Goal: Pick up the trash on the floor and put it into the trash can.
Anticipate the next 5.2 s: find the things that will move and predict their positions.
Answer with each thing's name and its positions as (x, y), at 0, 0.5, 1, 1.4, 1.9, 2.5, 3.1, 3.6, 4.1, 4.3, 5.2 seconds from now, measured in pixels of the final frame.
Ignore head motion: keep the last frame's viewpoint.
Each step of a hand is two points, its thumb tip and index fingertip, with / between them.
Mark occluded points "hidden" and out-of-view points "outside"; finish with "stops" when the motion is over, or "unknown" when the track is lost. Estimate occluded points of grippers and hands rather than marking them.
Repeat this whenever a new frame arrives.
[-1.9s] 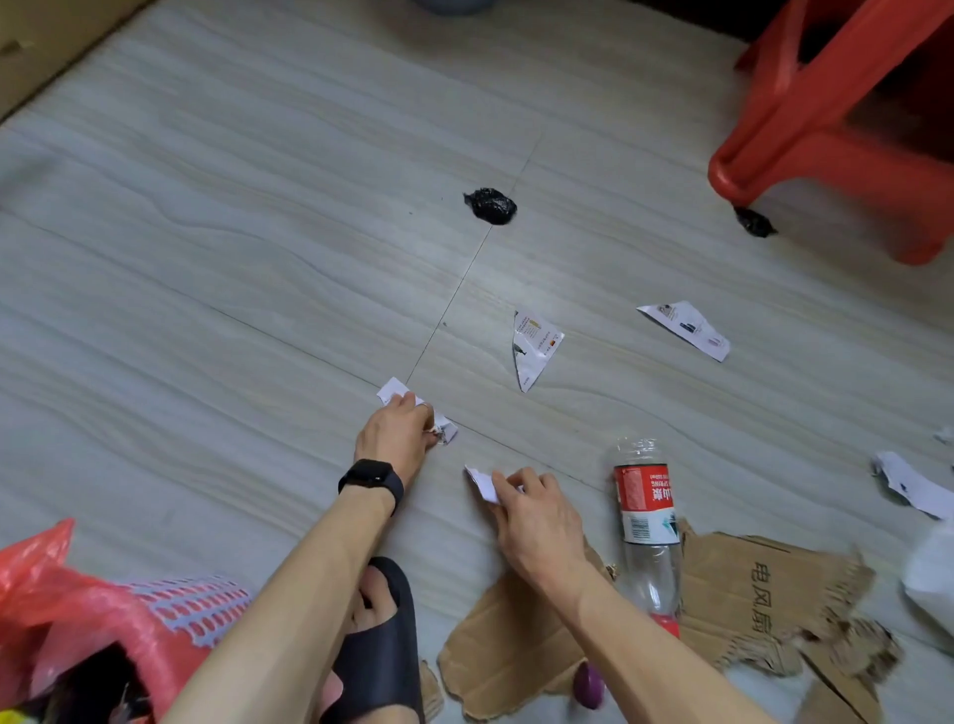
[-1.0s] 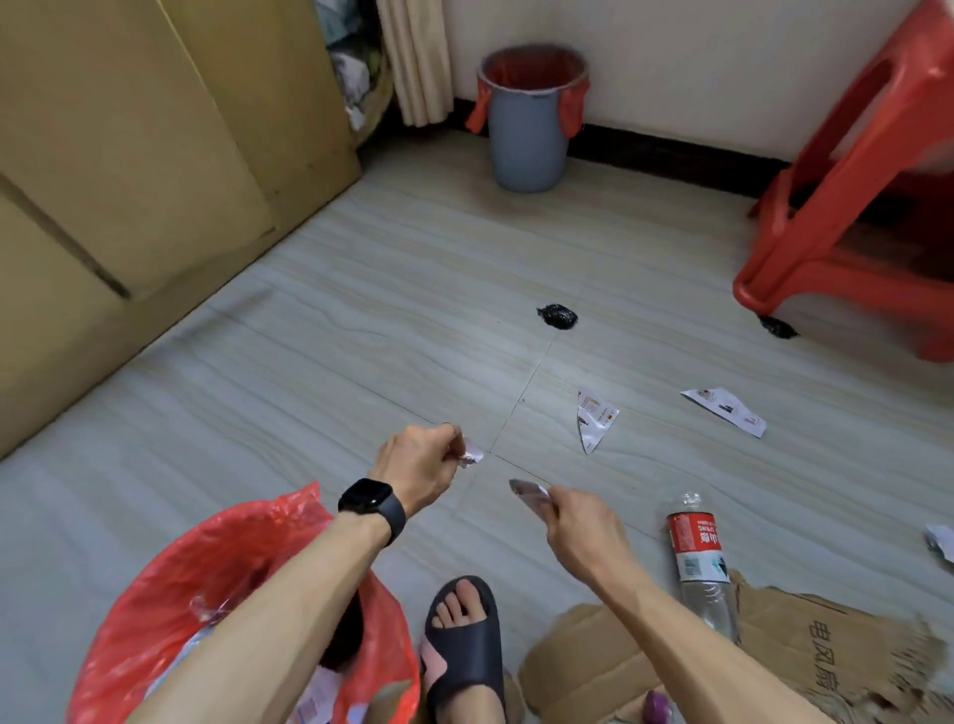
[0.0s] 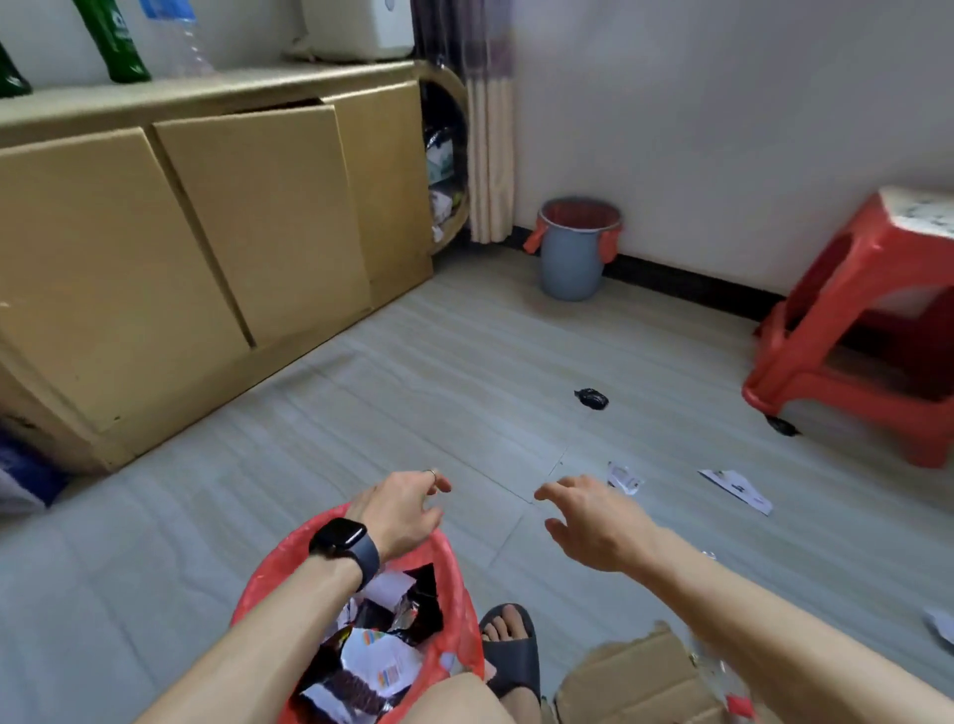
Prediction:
triangular printed paper scrap: (623, 478) (623, 478) (623, 478) (631, 484) (634, 528) (576, 485) (352, 552) hidden hidden hidden hidden
long printed paper scrap: (739, 488) (739, 488) (739, 488) (734, 482) (686, 526) (655, 490) (406, 544) hidden hidden hidden hidden
left hand: (444, 505)/(451, 487) (632, 492)/(638, 478) (627, 501)/(637, 485) (619, 505)/(631, 477) (620, 521)/(628, 524) (568, 471)/(581, 476) (342, 558)/(362, 536) (380, 532)/(394, 512) (636, 419)/(647, 407) (690, 435)/(697, 427) (622, 432)/(625, 410)
right hand: (547, 510)/(536, 482) (746, 537)/(747, 517) (742, 534)/(748, 522) (727, 486)/(738, 486) (708, 524)/(701, 510) (687, 498)/(666, 496) (450, 535)/(426, 547) (509, 519)/(496, 500) (828, 521)/(814, 490) (883, 551)/(867, 525) (749, 492)/(758, 478)

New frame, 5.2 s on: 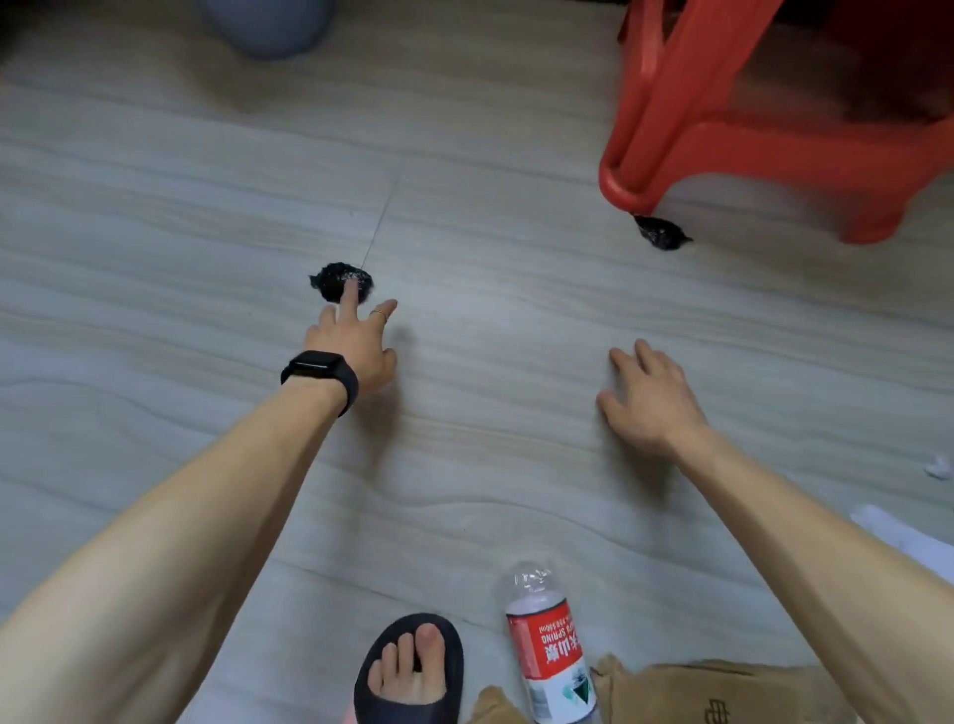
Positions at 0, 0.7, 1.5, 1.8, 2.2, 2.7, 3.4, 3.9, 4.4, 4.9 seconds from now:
crumpled black plastic wad: (341, 282) (391, 303) (438, 438) (421, 508) outside outside hidden hidden hidden hidden
small black plastic scrap: (663, 233) (634, 253) (624, 467) (647, 569) outside hidden hidden hidden hidden hidden
left hand: (386, 352)/(389, 300) (384, 342)/(411, 301) (438, 465)/(450, 460) (416, 517)/(429, 514) outside outside unknown
right hand: (604, 392)/(619, 351) (634, 275)/(644, 259) (629, 475)/(636, 474) (660, 576)/(659, 541) outside unknown

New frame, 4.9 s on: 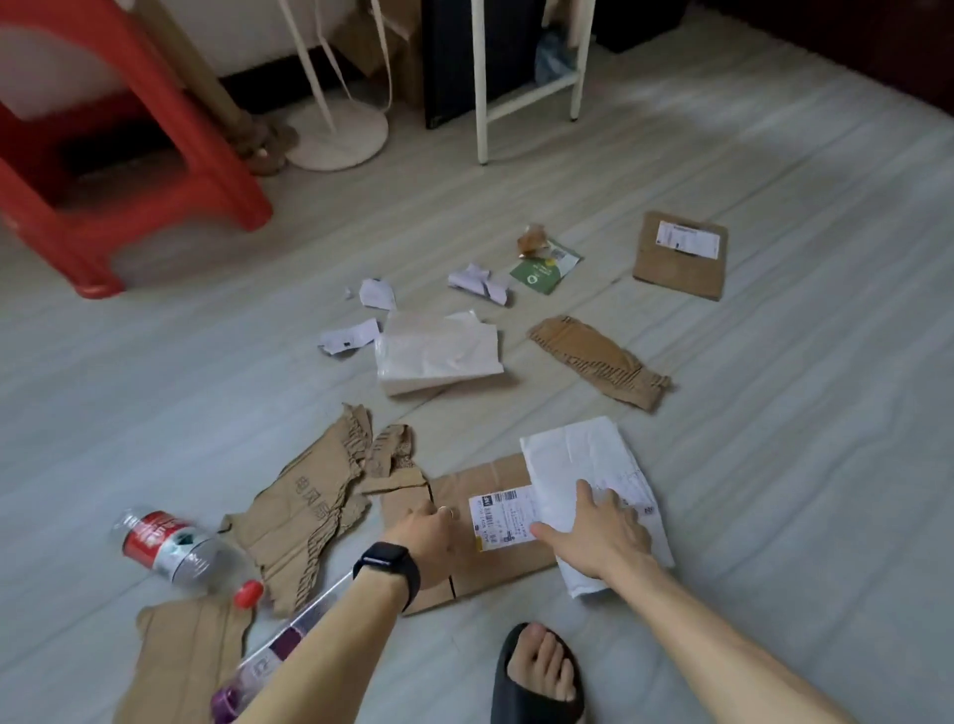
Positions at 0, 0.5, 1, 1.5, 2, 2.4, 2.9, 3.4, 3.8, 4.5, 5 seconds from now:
white mailer bag with blue logo: (593, 500) (524, 430) outside outside outside outside outside outside outside outside outside
left hand: (450, 540)/(454, 516) (399, 517)/(401, 489) outside outside outside outside outside outside outside outside outside
right hand: (531, 521)/(582, 480) (529, 470)/(533, 448) outside outside outside outside outside outside outside outside outside

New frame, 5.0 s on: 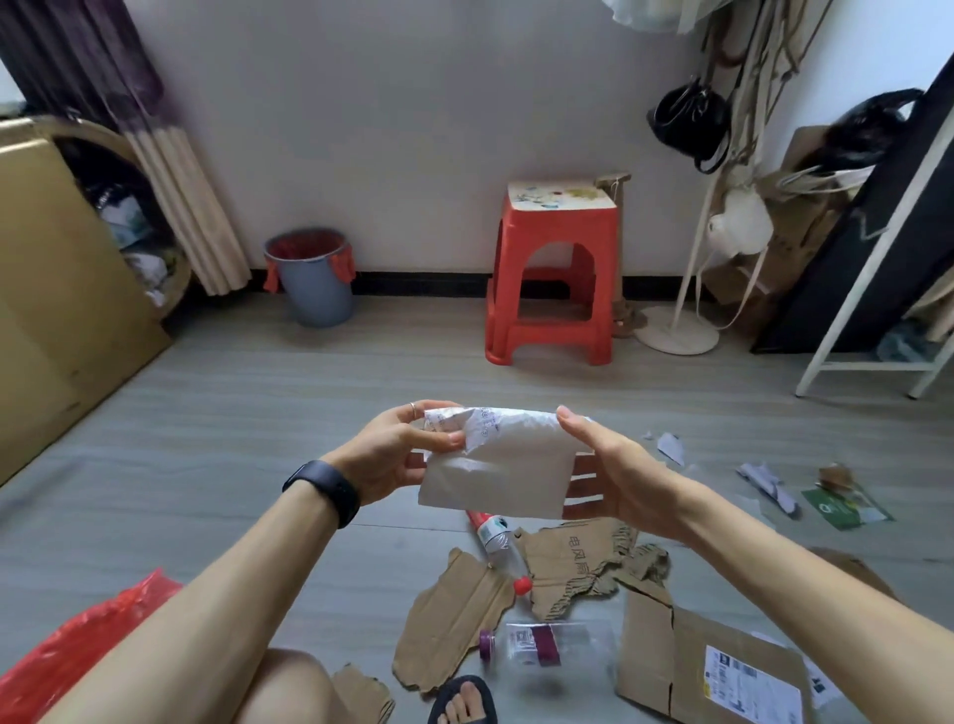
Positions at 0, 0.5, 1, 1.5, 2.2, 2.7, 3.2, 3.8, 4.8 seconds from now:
white mailer bag with blue logo: (499, 461) (433, 430) (186, 506) (87, 667) (127, 668) (156, 689) (157, 695) (133, 700) (105, 687)
left hand: (463, 444)/(467, 416) (388, 414)/(396, 414) (150, 525)/(146, 481) (78, 701)/(99, 648) (181, 715)/(155, 653) (194, 719)/(122, 656) (201, 722)/(131, 665) (113, 694)/(95, 656) (224, 652)/(196, 617)
right hand: (554, 417)/(535, 444) (476, 439)/(468, 396) (308, 521)/(299, 494) (192, 691)/(195, 608) (187, 695)/(197, 623) (186, 705)/(198, 607) (185, 711)/(203, 582) (187, 695)/(209, 608) (206, 661)/(223, 582)

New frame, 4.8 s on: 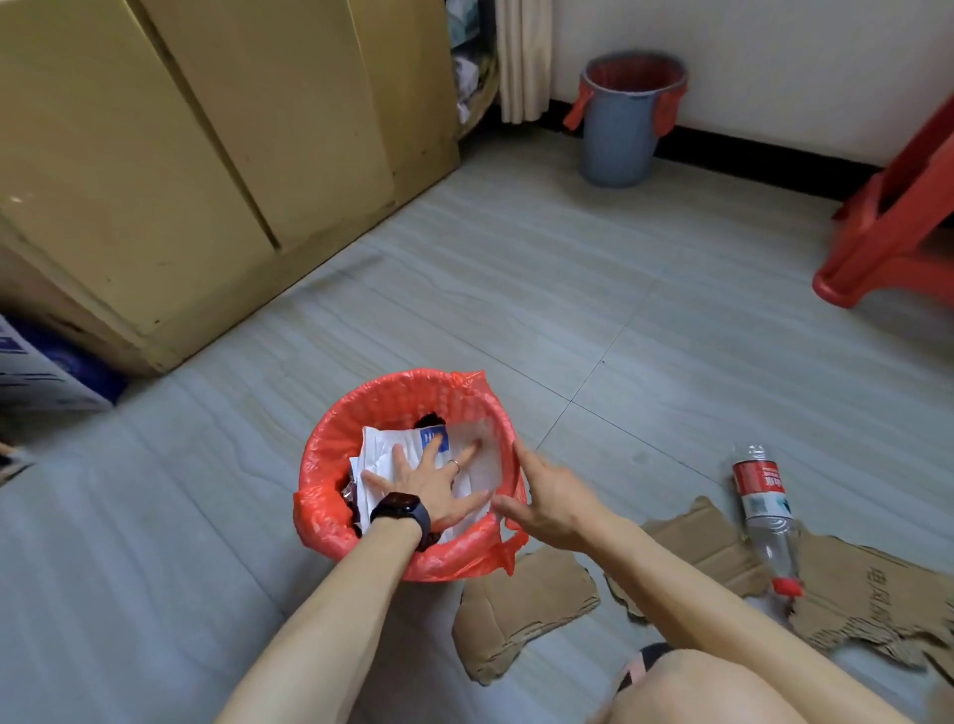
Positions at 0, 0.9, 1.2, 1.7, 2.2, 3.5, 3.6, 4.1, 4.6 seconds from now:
white mailer bag with blue logo: (405, 463) (391, 479) (376, 502) hidden hidden hidden hidden hidden hidden
rectangular white paper scrap: outside outside outside outside outside outside outside (951, 466) (903, 469)
left hand: (494, 489)/(471, 441) (450, 508)/(444, 461) (445, 483)/(452, 444) (924, 453)/(941, 411) outside (944, 467)/outside (926, 452)/(948, 450) (917, 464)/(932, 456) (855, 456)/(861, 464)
right hand: (490, 495)/(509, 429) (479, 513)/(497, 445) (524, 491)/(514, 450) outside outside outside outside outside outside

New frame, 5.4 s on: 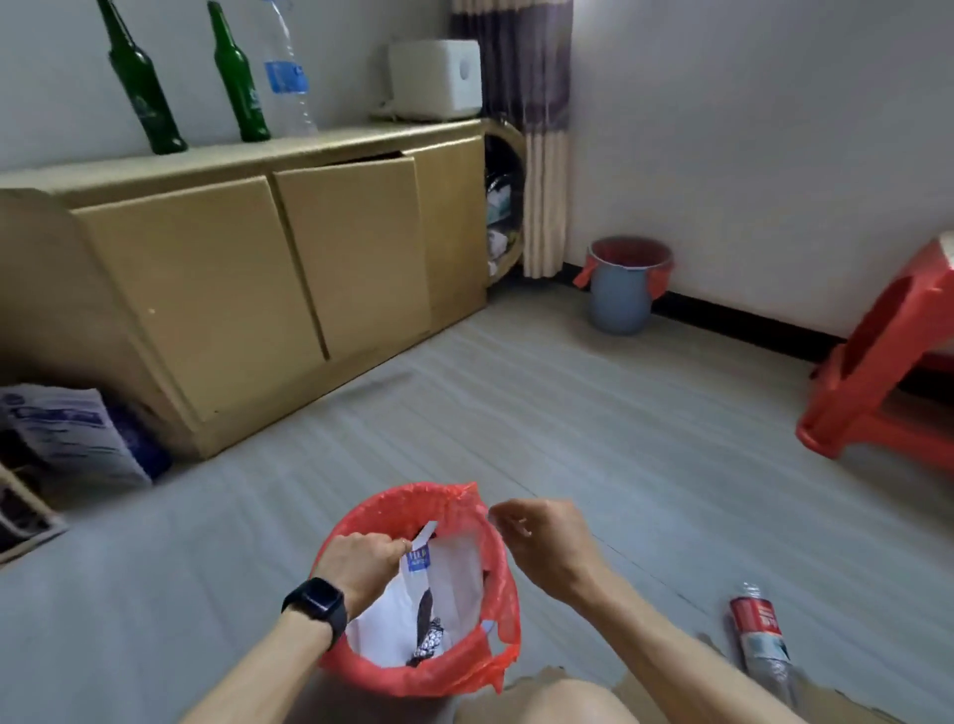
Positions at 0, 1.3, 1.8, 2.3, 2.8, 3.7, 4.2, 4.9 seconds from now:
translucent white plastic bag: outside outside outside outside outside (760, 470) (439, 430) (717, 464)
white paper scrap with green print: outside outside outside outside outside outside (515, 502) hidden
left hand: (369, 593)/(392, 572) outside outside outside outside (724, 469)/(765, 471) (405, 445)/(442, 428) (631, 495)/(679, 487)
right hand: (501, 520)/(487, 517) outside outside outside outside outside (549, 502)/(539, 507) (790, 544)/(807, 494)

